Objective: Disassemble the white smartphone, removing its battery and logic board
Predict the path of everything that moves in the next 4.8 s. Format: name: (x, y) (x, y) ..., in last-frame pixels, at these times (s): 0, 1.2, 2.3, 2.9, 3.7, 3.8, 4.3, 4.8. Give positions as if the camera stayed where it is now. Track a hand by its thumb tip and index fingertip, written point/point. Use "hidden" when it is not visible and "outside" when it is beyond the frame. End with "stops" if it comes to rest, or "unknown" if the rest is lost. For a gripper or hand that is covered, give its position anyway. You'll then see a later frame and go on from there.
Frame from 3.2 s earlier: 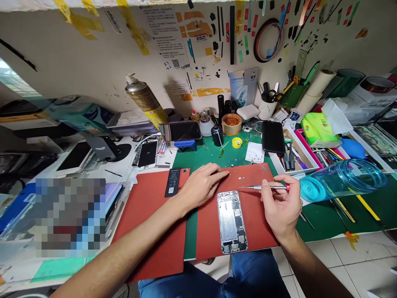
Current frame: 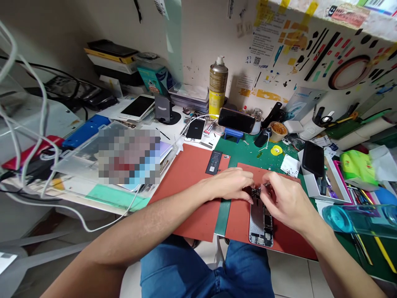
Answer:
silver screwdriver with red cap: (264, 185) (267, 184) (302, 185) (301, 186) (302, 187) (302, 187) (302, 188) (297, 185)
left hand: (254, 204)/(251, 193) (253, 203)/(251, 193) (254, 182)/(254, 185) (267, 177)/(265, 177) (262, 177)/(265, 178) (261, 179)/(265, 179) (260, 175)/(264, 173) (256, 187)/(255, 187)
right hand: (263, 185)/(265, 189) (263, 185)/(265, 184) (304, 178)/(313, 184) (308, 180)/(314, 186) (305, 180)/(312, 186) (306, 180)/(311, 186) (306, 180)/(312, 186) (301, 181)/(307, 187)

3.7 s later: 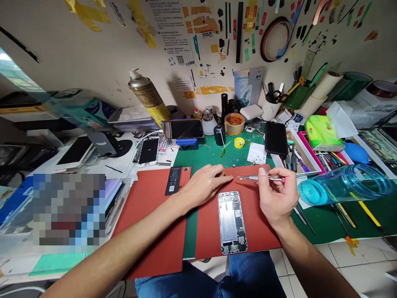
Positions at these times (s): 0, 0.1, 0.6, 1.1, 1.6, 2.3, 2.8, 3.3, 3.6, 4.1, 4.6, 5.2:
silver screwdriver with red cap: (263, 178) (263, 178) (263, 179) (258, 177) (281, 200) (276, 205) stops
metal tweezers: (305, 218) (305, 218) (305, 218) (305, 218) (305, 218) (305, 218) (306, 209) (282, 221) (280, 220) (234, 224) (233, 225) (232, 228)
left hand: (226, 180)/(232, 178) (226, 181)/(233, 179) (221, 179)/(228, 174) (217, 195)/(221, 193) (221, 205)/(224, 195) (216, 193)/(216, 194) (219, 194)/(221, 192) (215, 192)/(221, 193) (216, 194)/(221, 196) stops
right hand: (259, 172)/(268, 175) (259, 172)/(268, 175) (260, 172)/(268, 175) (255, 174)/(265, 177) (279, 204)/(282, 203) (315, 215)/(312, 213) (322, 223)/(316, 225) (294, 220)/(300, 212) (265, 221)/(265, 220) (236, 220)/(225, 217) stops

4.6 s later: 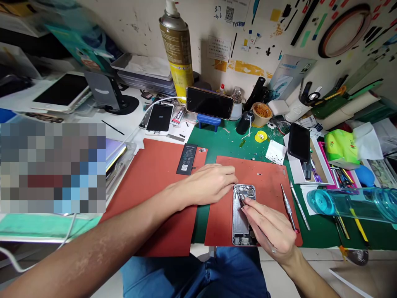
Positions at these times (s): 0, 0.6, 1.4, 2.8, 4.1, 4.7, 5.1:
opened smartphone chassis: (244, 214) (244, 214) (244, 214) (244, 214) (247, 217) (242, 222) (242, 241)
metal tweezers: (254, 219) (254, 222) (257, 221) (255, 188) (267, 210) (277, 204) (288, 191)
left hand: (232, 184)/(234, 187) (233, 185)/(235, 187) (239, 188)/(236, 188) (234, 183)/(233, 186) (244, 211)/(233, 185) (250, 217)/(258, 213) (234, 222)/(262, 229)
right hand: (253, 214)/(244, 209) (255, 218)/(244, 210) (258, 215)/(248, 207) (256, 187)/(247, 183) (257, 220)/(252, 227) (290, 219)/(277, 210) (300, 208)/(297, 200)

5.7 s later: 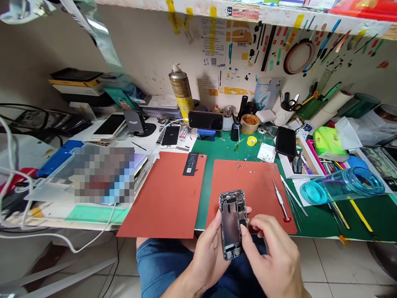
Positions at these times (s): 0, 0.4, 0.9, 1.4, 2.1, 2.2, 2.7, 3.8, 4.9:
opened smartphone chassis: (234, 223) (234, 224) (236, 222) (243, 204) (240, 202) stops
silver screwdriver with red cap: (280, 200) (280, 200) (280, 200) (280, 200) (271, 187) (271, 186) (274, 187) (271, 175) (252, 162)
left hand: (222, 209)/(244, 208) (223, 210)/(243, 204) (225, 206)/(247, 206) (227, 170)/(232, 169) (232, 189)/(233, 181) (230, 189)/(231, 181) (232, 191)/(230, 182) (232, 197)/(230, 183) (231, 196)/(228, 184)
right hand: (250, 227)/(250, 227) (245, 222)/(244, 224) (249, 221)/(247, 213) (251, 199)/(246, 204) (272, 197)/(278, 200) (272, 196)/(280, 198) (278, 197)/(283, 199) (272, 175)/(283, 172) (257, 170)/(265, 156)

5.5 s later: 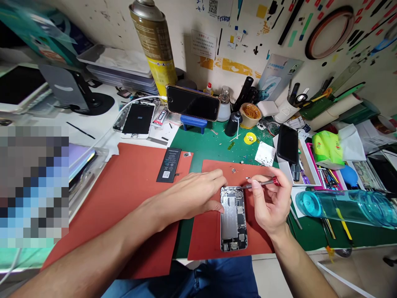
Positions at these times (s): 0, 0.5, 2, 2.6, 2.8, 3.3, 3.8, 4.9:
silver screwdriver with red cap: (261, 184) (257, 184) (257, 185) (260, 185) (261, 187) (263, 187) (262, 188) (253, 189)
right hand: (254, 184)/(267, 168) (252, 184)/(263, 168) (250, 185)/(263, 169) (251, 184)/(266, 169) (254, 184)/(268, 169) (257, 183)/(273, 169) (255, 182)/(269, 171) (250, 188)/(253, 191)

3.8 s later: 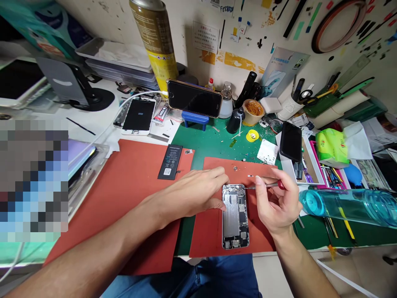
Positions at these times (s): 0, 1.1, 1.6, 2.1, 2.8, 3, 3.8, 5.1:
silver screwdriver with red cap: (265, 186) (256, 187) (258, 186) (259, 187) (265, 190) (273, 193) (263, 193) (326, 242)
left hand: (223, 207)/(220, 193) (225, 208)/(221, 190) (225, 208)/(222, 191) (225, 209)/(221, 192) (226, 210)/(221, 192) (225, 211)/(220, 193) (236, 191)/(236, 193) (254, 171)/(253, 167)
right hand: (257, 180)/(273, 169) (252, 186)/(256, 189) (256, 187)/(257, 185) (257, 186)/(258, 184) (262, 189)/(266, 184) (272, 189)/(280, 185) (268, 186)/(275, 187) (332, 235)/(344, 239)

